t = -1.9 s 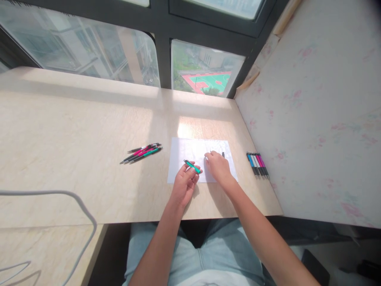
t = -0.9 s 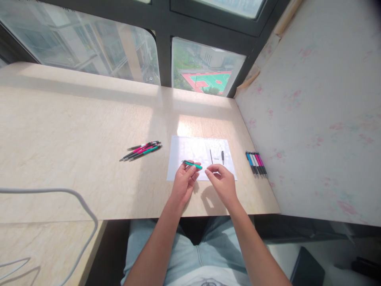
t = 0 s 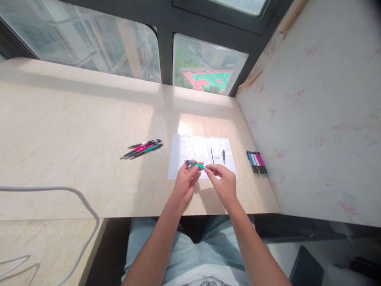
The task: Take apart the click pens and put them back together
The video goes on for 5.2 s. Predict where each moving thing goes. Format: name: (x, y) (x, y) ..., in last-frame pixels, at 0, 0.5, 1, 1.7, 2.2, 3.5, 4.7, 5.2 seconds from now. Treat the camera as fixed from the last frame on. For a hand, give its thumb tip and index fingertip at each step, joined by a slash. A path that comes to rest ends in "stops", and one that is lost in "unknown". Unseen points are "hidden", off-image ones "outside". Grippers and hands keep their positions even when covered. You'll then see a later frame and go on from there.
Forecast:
thin ink refill: (212, 156) (212, 156) (212, 156) (212, 156) (205, 155) (212, 171) (210, 168) (209, 167)
right hand: (207, 169)/(204, 169) (207, 170)/(204, 170) (215, 170)/(213, 170) (216, 162)/(214, 158) (214, 163)/(212, 164) (220, 173)/(219, 178) (216, 167)/(212, 164) (219, 160)/(214, 159)

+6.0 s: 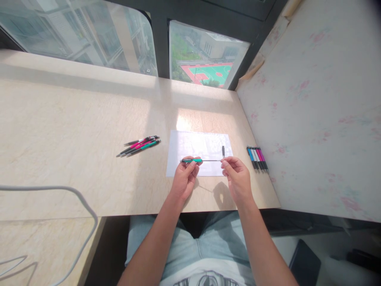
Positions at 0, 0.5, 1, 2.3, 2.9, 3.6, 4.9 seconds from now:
green click pen (barrel): (192, 160) (194, 162) (193, 162) (194, 162) (197, 164) (197, 164) (200, 166)
black pen grip section: (223, 151) (223, 151) (223, 151) (227, 166) (215, 166) (214, 167) (216, 170)
small pen spring: (220, 160) (212, 162) hidden hidden hidden hidden hidden
left hand: (197, 163)/(193, 159) (198, 163)/(194, 160) (197, 164)/(193, 160) (198, 164)/(194, 160) (201, 165)/(198, 162) (202, 165)/(198, 163) (204, 167)/(200, 164)
right hand: (223, 162)/(224, 161) (213, 164)/(214, 162) (225, 159)/(227, 157) (236, 169)/(236, 166) (223, 169)/(222, 166) (221, 169)/(221, 166) (223, 169)/(224, 182)

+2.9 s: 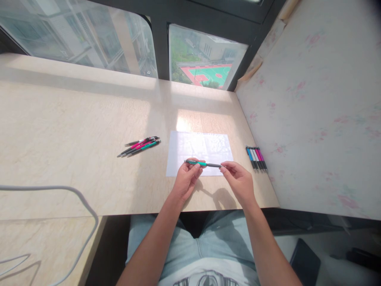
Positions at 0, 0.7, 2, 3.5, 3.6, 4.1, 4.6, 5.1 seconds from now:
green click pen (barrel): (196, 164) (197, 164) (199, 165) (199, 166) (198, 165) (213, 167) (252, 171) (257, 170)
black pen grip section: (214, 165) (213, 166) (215, 169) (215, 170) (214, 171) (208, 188) (232, 180) (236, 179)
left hand: (200, 165)/(197, 162) (201, 165)/(197, 162) (203, 166)/(200, 164) (204, 167)/(199, 165) (203, 166)/(200, 164) (214, 176)/(211, 175) (212, 171)/(213, 175) (212, 171)/(212, 175)
right hand: (222, 169)/(221, 166) (220, 168)/(220, 166) (221, 168)/(223, 181) (222, 170)/(224, 183) (221, 172)/(223, 186) (211, 167)/(208, 165) (262, 159)/(258, 175) (269, 163)/(265, 174)

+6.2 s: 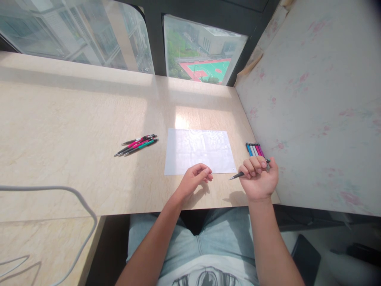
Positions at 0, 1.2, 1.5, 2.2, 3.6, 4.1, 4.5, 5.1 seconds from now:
green click pen (barrel): (258, 165) (240, 127) (238, 126) (238, 126) (243, 125) (250, 142) (244, 149) (244, 153)
black pen grip section: (237, 176) (229, 129) (227, 130) (227, 131) (230, 129) (236, 148) (239, 164) (239, 168)
left hand: (211, 169)/(211, 174) (210, 172)/(211, 163) stops
right hand: (272, 157)/(265, 169) (228, 122)/(227, 131) (227, 124)/(227, 131) (227, 125)/(227, 132) (231, 124)/(229, 131) (240, 137)/(237, 138) (241, 150)/(237, 147) (239, 155)/(242, 146)

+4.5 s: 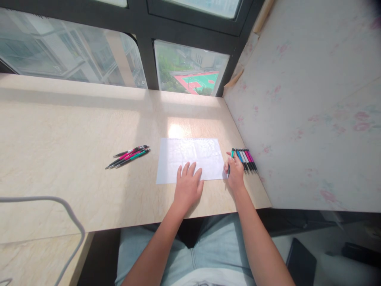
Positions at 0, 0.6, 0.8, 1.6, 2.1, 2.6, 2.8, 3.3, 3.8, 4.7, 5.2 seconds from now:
black pen grip section: (229, 170) (228, 174) (228, 174) (237, 170) (240, 169) (239, 170) (240, 169) (241, 166) (242, 169) stops
green click pen with black grip: (134, 159) (134, 159) (134, 159) (134, 159) (134, 159) (134, 159) (134, 159) (134, 159) (134, 159) (138, 158) (147, 165)
right hand: (229, 157)/(226, 154) (228, 162)/(231, 152) (228, 161)/(233, 151) (235, 171)/(236, 170) (242, 171)/(244, 170) (242, 175)/(241, 177) (243, 173)/(242, 175) (244, 171)/(244, 169) (210, 182)/(206, 181) (211, 184)/(208, 178) (211, 184)/(208, 177)

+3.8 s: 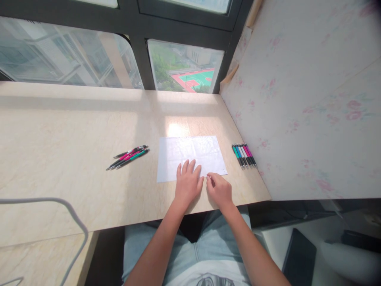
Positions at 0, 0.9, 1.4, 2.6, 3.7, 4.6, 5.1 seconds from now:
green click pen with black grip: (134, 158) (137, 159) (147, 166) (197, 175) stops
left hand: (202, 177)/(202, 169) (152, 167)/(146, 157) (148, 167)/(150, 165) (192, 175)/(191, 172) (188, 170)/(189, 173) (187, 172)/(188, 173) (185, 173)/(187, 173)

